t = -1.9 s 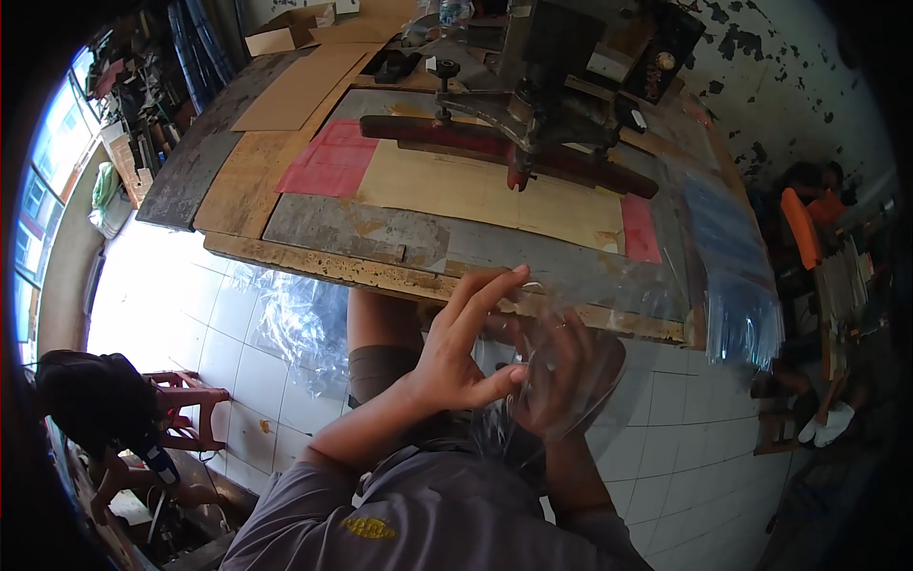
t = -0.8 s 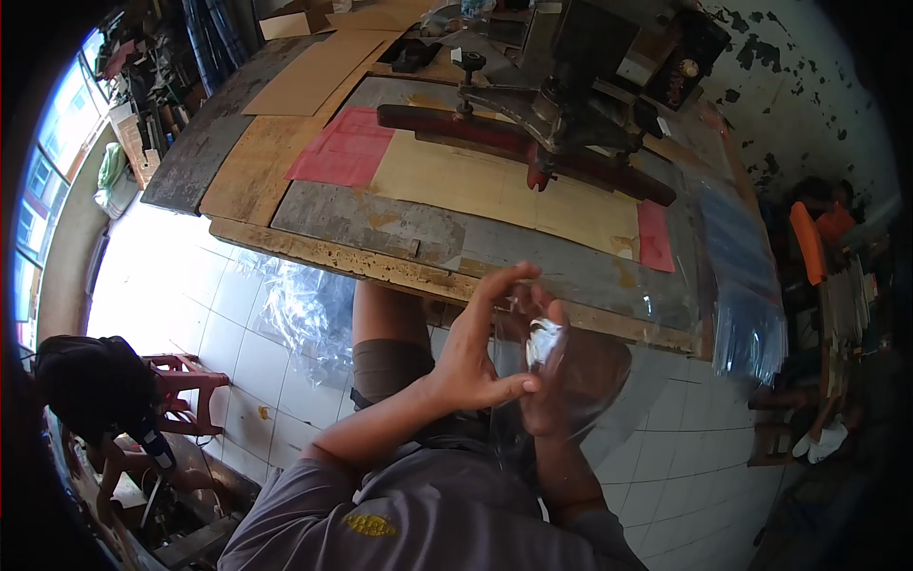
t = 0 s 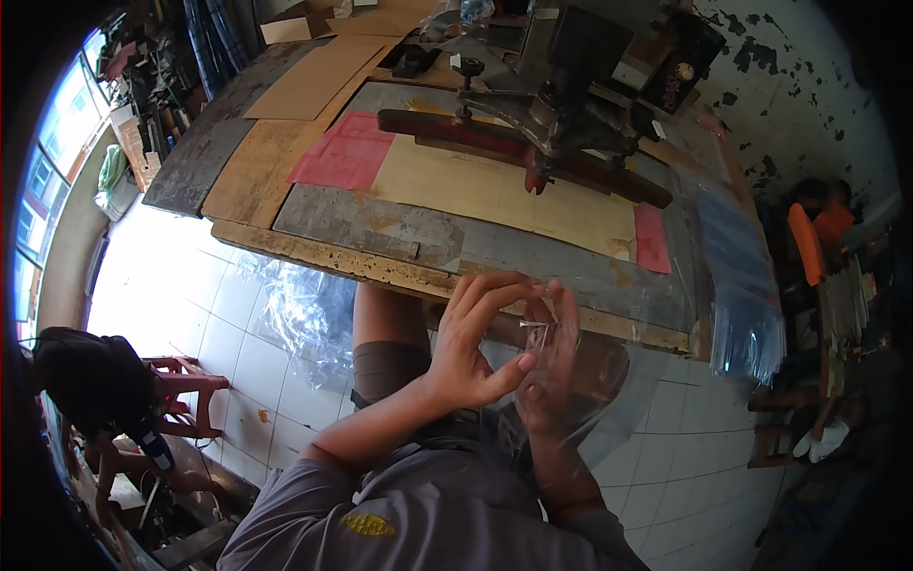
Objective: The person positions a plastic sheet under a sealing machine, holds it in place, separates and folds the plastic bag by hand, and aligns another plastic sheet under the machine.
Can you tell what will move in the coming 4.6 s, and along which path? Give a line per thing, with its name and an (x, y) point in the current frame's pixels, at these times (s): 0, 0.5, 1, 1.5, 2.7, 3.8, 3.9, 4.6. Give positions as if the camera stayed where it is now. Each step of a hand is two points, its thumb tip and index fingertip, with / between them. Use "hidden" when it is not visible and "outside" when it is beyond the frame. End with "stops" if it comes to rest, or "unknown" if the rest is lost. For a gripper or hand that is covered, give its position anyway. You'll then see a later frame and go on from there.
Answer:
clear plastic bag: (578, 368) (568, 371) (576, 364) (555, 388) (526, 379) stops
left hand: (539, 362)/(528, 286) (529, 355)/(524, 291) (467, 326)/(491, 306) (516, 395)/(526, 288) (525, 414)/(548, 292) (527, 429)/(564, 288) (540, 418)/(569, 292) (549, 406)/(576, 307)
right hand: (536, 384)/(565, 285) (505, 391)/(507, 302) (605, 349)/(648, 282) (482, 383)/(479, 353) (493, 402)/(528, 351) (483, 404)/(497, 378) (492, 399)/(522, 365) (507, 402)/(565, 339)

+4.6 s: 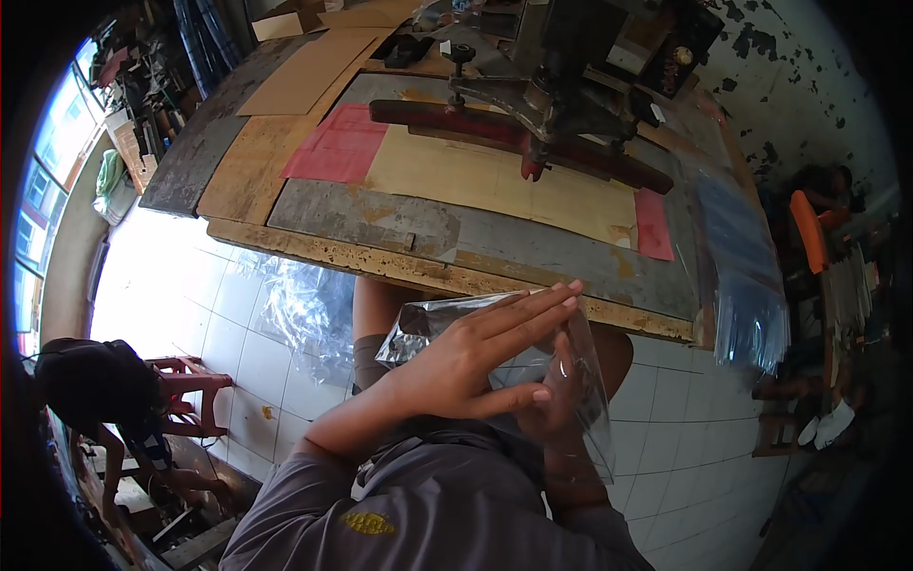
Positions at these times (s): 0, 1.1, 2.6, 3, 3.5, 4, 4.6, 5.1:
clear plastic bag: (521, 371) (532, 371) (521, 383) (517, 387) (519, 384) (522, 385) (573, 372) (606, 383)
left hand: (548, 401)/(574, 298) (545, 407)/(572, 364) (533, 451)/(564, 315) (529, 459)/(553, 313) (542, 436)/(567, 306) (547, 432)/(574, 315) (424, 380)/(445, 245) (477, 326)/(506, 245)
right hand: (505, 397)/(564, 331) (499, 408)/(555, 360) (495, 436)/(535, 368) (493, 438)/(521, 375) (490, 431)/(506, 386) (497, 412)/(478, 370) (700, 434)/(700, 325) (586, 422)/(578, 375)

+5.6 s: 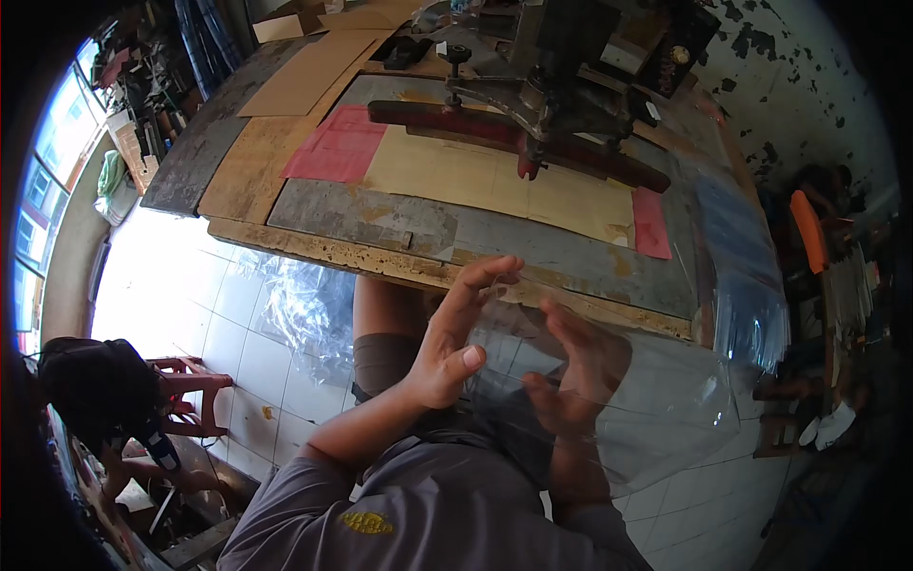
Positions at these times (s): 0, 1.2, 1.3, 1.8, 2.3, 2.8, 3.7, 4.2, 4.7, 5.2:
clear plastic bag: (599, 385) (589, 385) (589, 384) (551, 381) (562, 392) (556, 388) (567, 369) (579, 367) (593, 366) (552, 360)
left hand: (481, 359)/(505, 253) (485, 347)/(506, 249) (486, 343)/(505, 250) (510, 319)/(522, 280) (520, 340)/(530, 319) (520, 334)/(526, 308) (524, 330)/(510, 294) (512, 295)/(513, 281) (520, 300)/(523, 285) (412, 292)/(408, 283)
right hand: (518, 383)/(546, 320) (476, 377)/(465, 342) (479, 380)/(469, 344) (609, 416)/(629, 301) (659, 369)/(601, 310) (613, 433)/(633, 316) (496, 359)/(522, 284) (493, 356)/(520, 285) (505, 349)/(539, 287) (614, 381)/(702, 341)

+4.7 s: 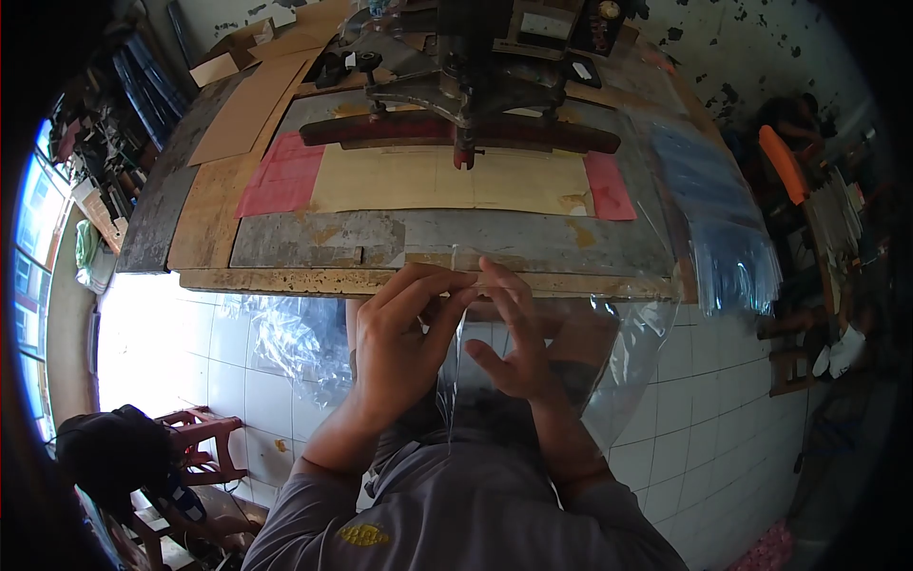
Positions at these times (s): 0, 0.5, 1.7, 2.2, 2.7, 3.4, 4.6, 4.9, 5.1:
clear plastic bag: (556, 350) (507, 352) (464, 395) (463, 402) (230, 417) (216, 383) hidden hidden hidden
left hand: (464, 296)/(464, 280) (359, 309)/(351, 301) (453, 340)/(464, 320) (435, 343)/(431, 343) (163, 421)/(170, 430) (183, 368)/(184, 369) (300, 360)/(301, 361) (288, 309)/(293, 305) (345, 314)/(328, 301)
right hand: (465, 347)/(485, 279) (582, 362)/(673, 302) (609, 439)/(550, 371) (567, 436)/(483, 403) (485, 385)/(465, 362) (527, 298)/(534, 263) stops

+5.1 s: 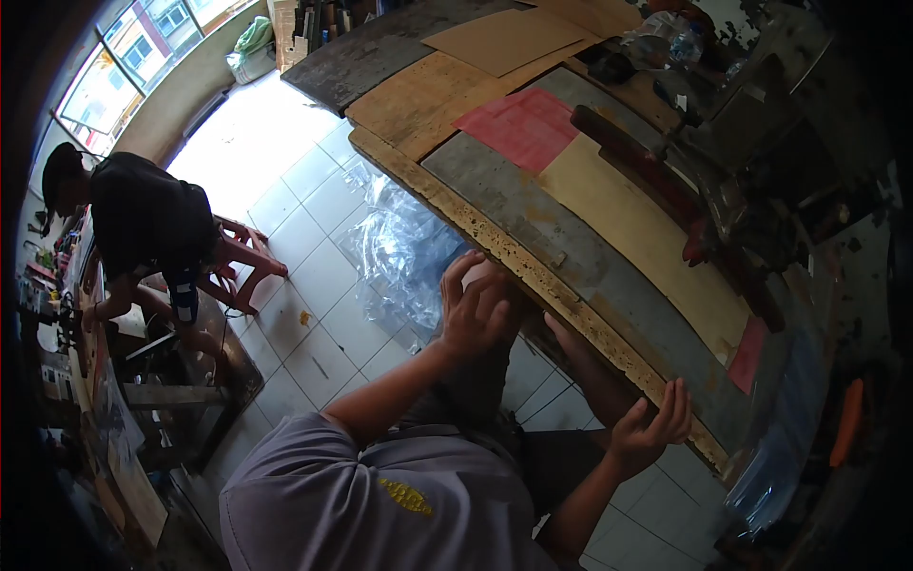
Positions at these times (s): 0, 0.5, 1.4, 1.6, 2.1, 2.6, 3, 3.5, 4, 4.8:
left hand: (503, 295)/(500, 273) (618, 376)/(649, 365) (613, 375)/(642, 373) (614, 377)/(643, 373) (609, 380)/(638, 375) (598, 384)/(630, 384) (599, 382)/(629, 383) (609, 377)/(634, 371) stops
right hand: (647, 400)/(673, 383) (646, 400)/(678, 388) (641, 400)/(666, 386) (641, 403)/(665, 388) (641, 400)/(668, 388) (644, 403)/(675, 390) (642, 403)/(670, 389) (638, 406)/(665, 393) (761, 461)/(775, 465) (765, 495)/(773, 474)

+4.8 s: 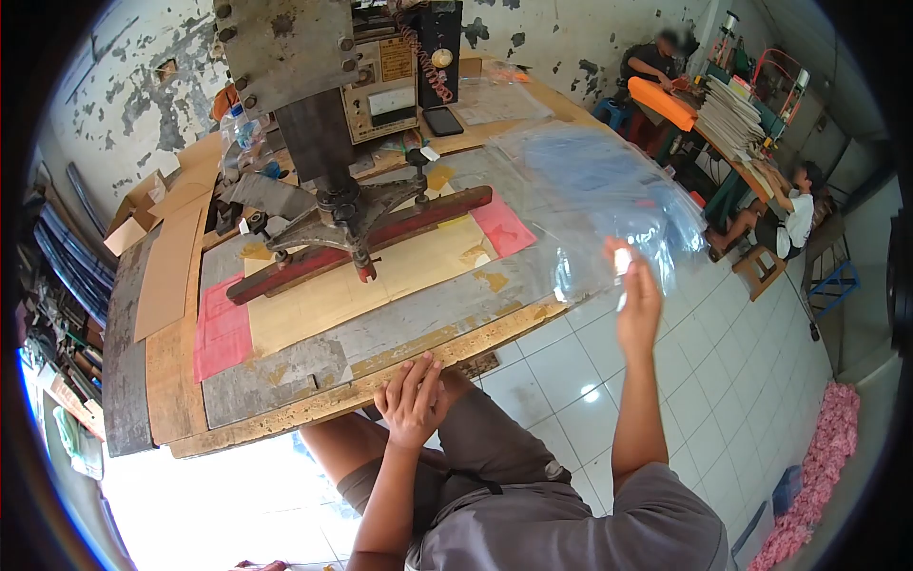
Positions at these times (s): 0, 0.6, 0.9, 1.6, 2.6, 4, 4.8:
clear plastic sheet: (613, 243) (588, 246) (625, 226) (538, 285) (471, 307) (473, 316) (455, 335)
clear plastic sheet: hidden hidden hidden hidden (614, 227) (626, 207) (618, 199)
left hand: (434, 385)/(434, 363) (432, 389)/(434, 366) (432, 390)/(434, 367) (459, 397)/(403, 381) (450, 351)/(452, 333) (445, 365)/(451, 340) (423, 379)/(432, 356)
right hand: (630, 262)/(616, 243) (602, 295)/(589, 274) (663, 212)/(656, 198) (547, 357)/(529, 337) (637, 286)/(614, 255) (669, 212)/(651, 196) (587, 188)/(599, 176)

